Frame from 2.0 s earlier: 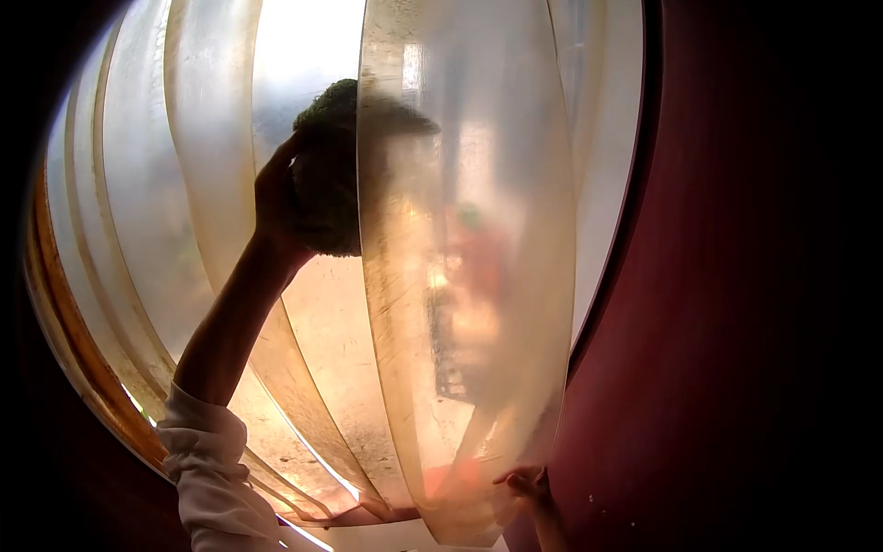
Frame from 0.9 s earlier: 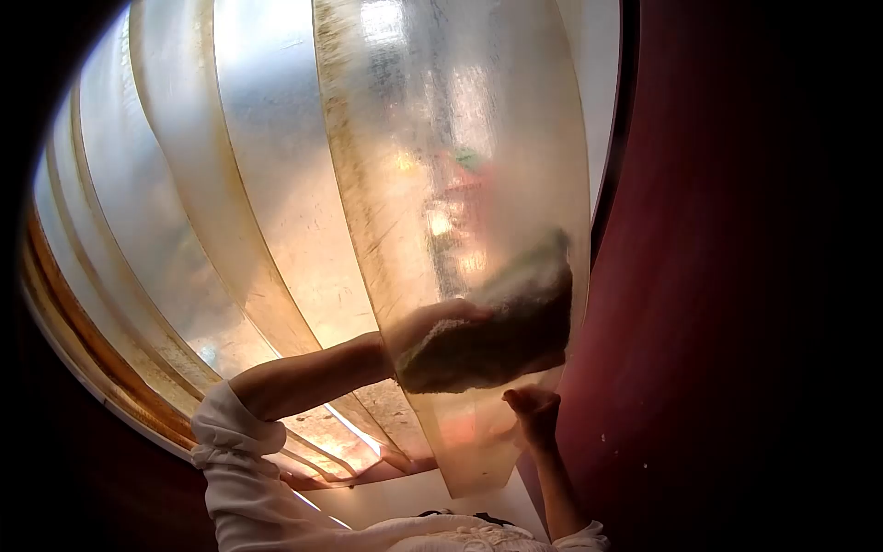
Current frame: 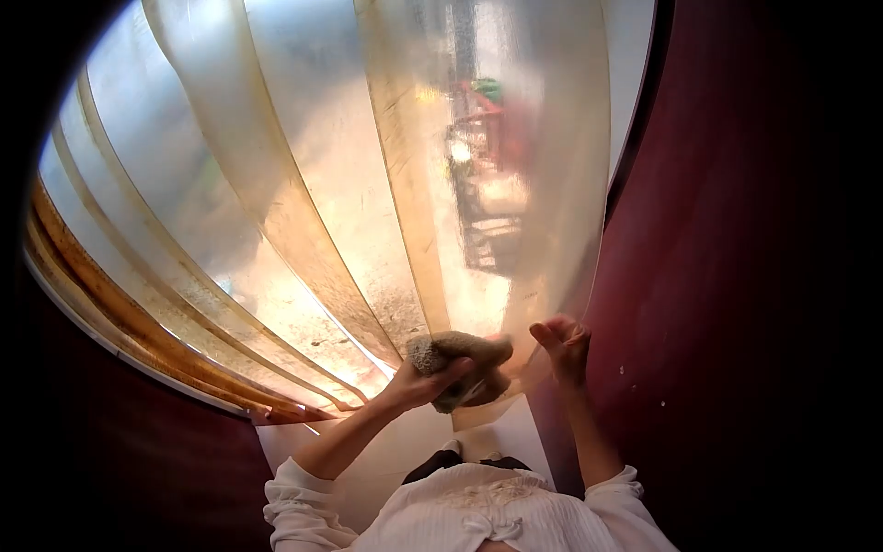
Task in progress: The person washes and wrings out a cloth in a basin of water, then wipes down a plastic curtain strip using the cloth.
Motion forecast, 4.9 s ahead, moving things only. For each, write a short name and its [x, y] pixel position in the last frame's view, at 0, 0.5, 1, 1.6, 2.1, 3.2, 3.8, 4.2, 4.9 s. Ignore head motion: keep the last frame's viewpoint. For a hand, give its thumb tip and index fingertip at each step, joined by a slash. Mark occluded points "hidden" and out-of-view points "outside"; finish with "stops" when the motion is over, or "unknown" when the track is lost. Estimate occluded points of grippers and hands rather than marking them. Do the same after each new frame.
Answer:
green cloth: [461, 367] [570, 145] [607, 277] [464, 518] outside [624, 463] [399, 511] outside outside
clear plastic curtain strip: [494, 200] [485, 266] [460, 354] [471, 370] [529, 463] [557, 524] [548, 480] [549, 462] [534, 459]
left hand: [474, 366]/[474, 343] [558, 28]/[646, 68] [551, 217]/[608, 229] [454, 485]/[494, 491] outside/[487, 547] [638, 480]/[640, 471] [364, 496]/[403, 495] outside outside
right hand: [534, 324]/[537, 329] [542, 387]/[552, 398] [507, 462]/[502, 454] [500, 517]/[493, 517] [536, 549]/[528, 543] outside outside outside outside

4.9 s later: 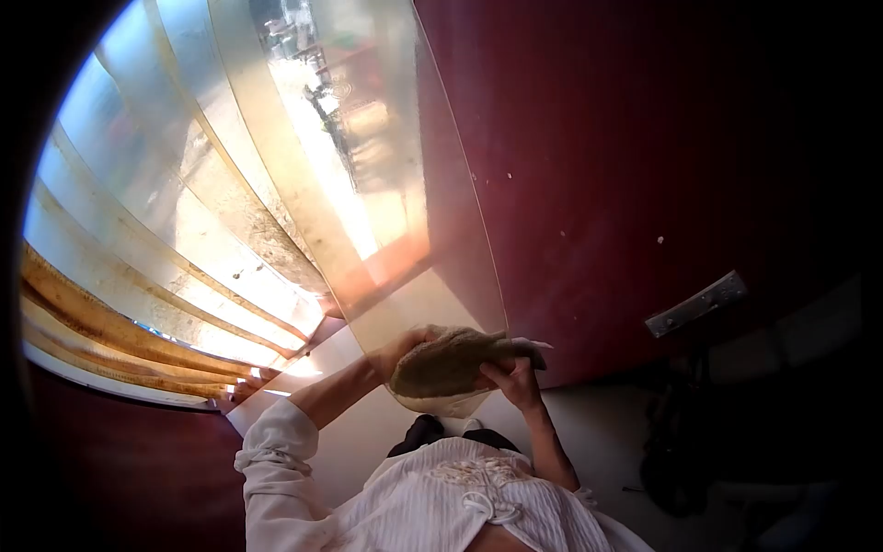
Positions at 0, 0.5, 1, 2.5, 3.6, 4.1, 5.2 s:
green cloth: [453, 364] [380, 274] [328, 276] [400, 427] [423, 503] [381, 475] outside
clear plastic curtain strip: [373, 200] [400, 194] [403, 273] [413, 290] [403, 367] [472, 437] [515, 479]
left hand: [436, 323]/[453, 309] [412, 327]/[412, 302] [292, 247]/[336, 242] [405, 441]/[402, 414] [426, 513]/[427, 498] [374, 471]/[390, 451] [481, 546]/[530, 534]
right hand: [484, 365]/[480, 361] [483, 352]/[477, 360] [479, 384]/[476, 390] [502, 424]/[496, 428] [468, 498]/[465, 490] [520, 541]/[515, 539] outside

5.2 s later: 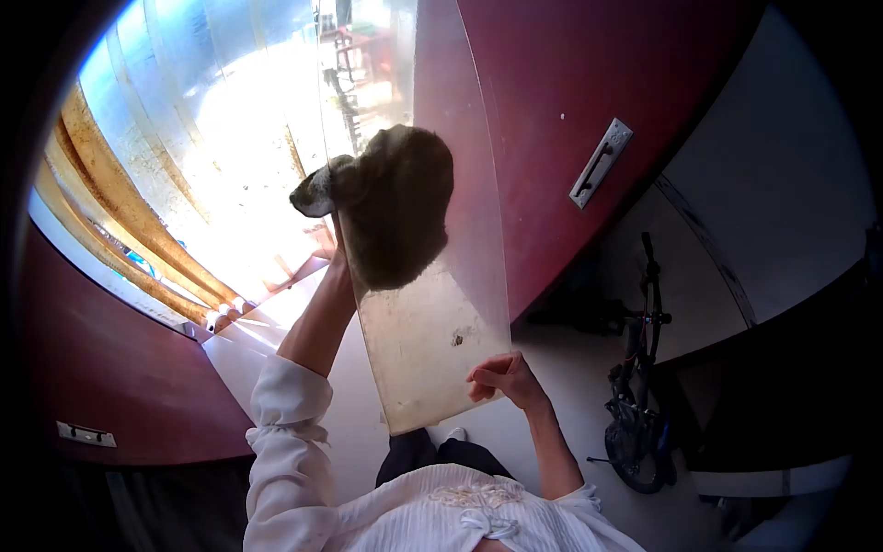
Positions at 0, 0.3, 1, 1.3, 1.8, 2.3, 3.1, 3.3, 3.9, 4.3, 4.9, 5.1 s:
green cloth: [389, 204] [455, 355] [405, 341] [301, 294] [405, 120] [443, 248] [421, 235] [410, 153] [402, 362] [467, 210] [452, 215] [444, 315]
clear plastic curtain strip: [428, 221] [398, 202] [390, 204] [405, 192] [410, 210] [413, 191] [449, 195] [463, 205] [424, 197] [415, 186] [404, 157] [388, 180]
left hand: [377, 165]/[414, 163] [472, 323]/[490, 308] [411, 319]/[426, 325] [301, 312]/[318, 299] [442, 130]/[436, 108] [447, 284]/[465, 234] [450, 254]/[440, 228] [422, 136]/[424, 140] [366, 321]/[403, 332] [455, 209]/[488, 215] [438, 212]/[448, 213] [434, 282]/[457, 287]
right hand: [474, 371]/[470, 379] [466, 375]/[459, 368] [457, 347]/[455, 362] [437, 327]/[434, 318] [450, 337]/[445, 322] [458, 349]/[450, 346] [485, 362]/[474, 358] [499, 374]/[487, 372] [484, 349]/[479, 359] [481, 367]/[478, 378] [487, 365]/[482, 375] [464, 367]/[461, 376]

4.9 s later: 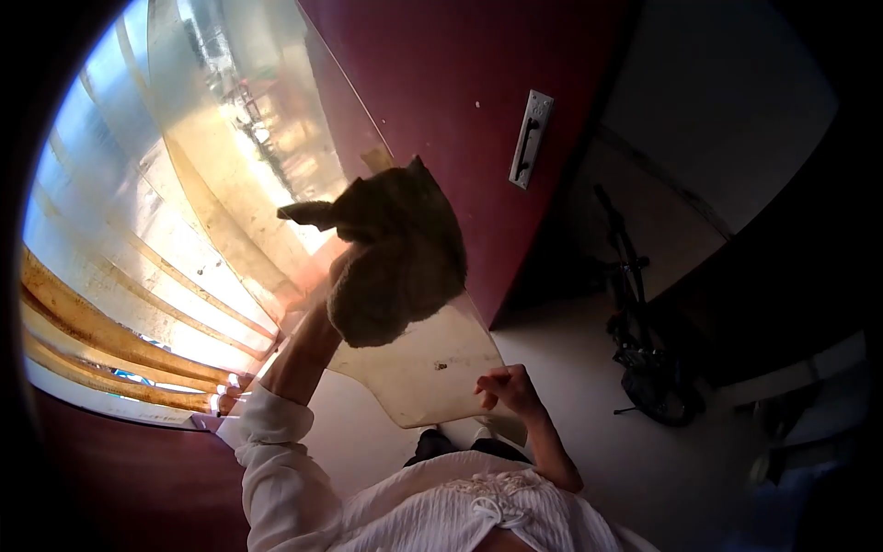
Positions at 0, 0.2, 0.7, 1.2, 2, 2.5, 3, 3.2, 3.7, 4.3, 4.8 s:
green cloth: [395, 251] [419, 355] [427, 370] [438, 353] [452, 421] [357, 403] [453, 545] [423, 550] [418, 458] [416, 548] [434, 370]
clear plastic curtain strip: [331, 207] [324, 234] [314, 238] [321, 229] [366, 296] [413, 377] [417, 427] [419, 429] [454, 395] [414, 424] [489, 431]
left hand: [380, 253]/[391, 250] [399, 327]/[422, 324] [418, 350]/[434, 345] [379, 270]/[403, 267] [442, 414]/[457, 407] [316, 409]/[363, 383] [474, 536]/[468, 531] [429, 543]/[429, 529] [431, 450]/[423, 438] [462, 533]/[461, 531] [481, 381]/[467, 371]
right hand: [479, 380]/[478, 390] [458, 390]/[458, 397] [464, 388]/[465, 400] [476, 383]/[477, 396] [494, 416]/[493, 414] [500, 460]/[498, 459] [512, 490]/[505, 481] [504, 502]/[493, 495] [524, 481]/[516, 480] [497, 492]/[488, 496] [536, 498]/[523, 502]

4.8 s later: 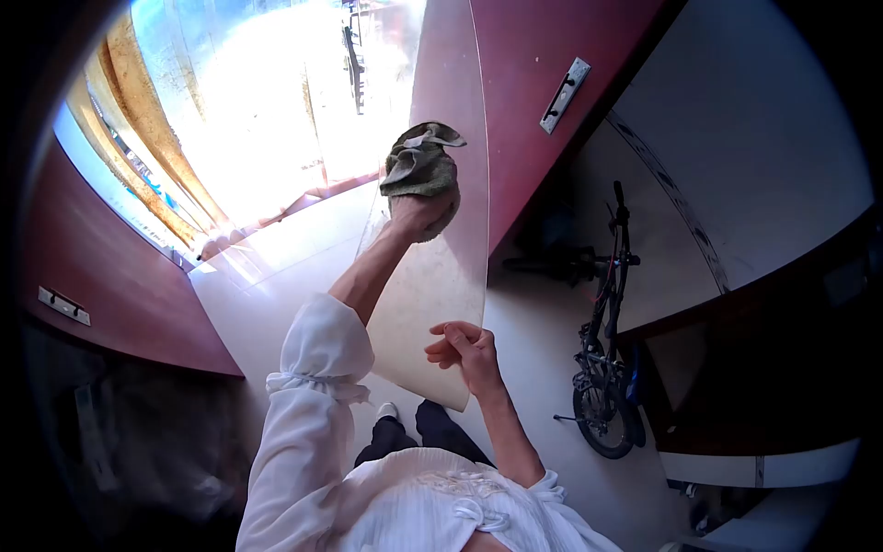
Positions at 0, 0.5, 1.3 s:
green cloth: [421, 166] [437, 274] [435, 259]
clear plastic curtain strip: [439, 221] [410, 204] [439, 201]
left hand: [452, 189]/[444, 186] [458, 302]/[454, 274] [478, 289]/[468, 271]
right hand: [450, 326]/[436, 332] [441, 335]/[434, 322] [468, 339]/[461, 325]

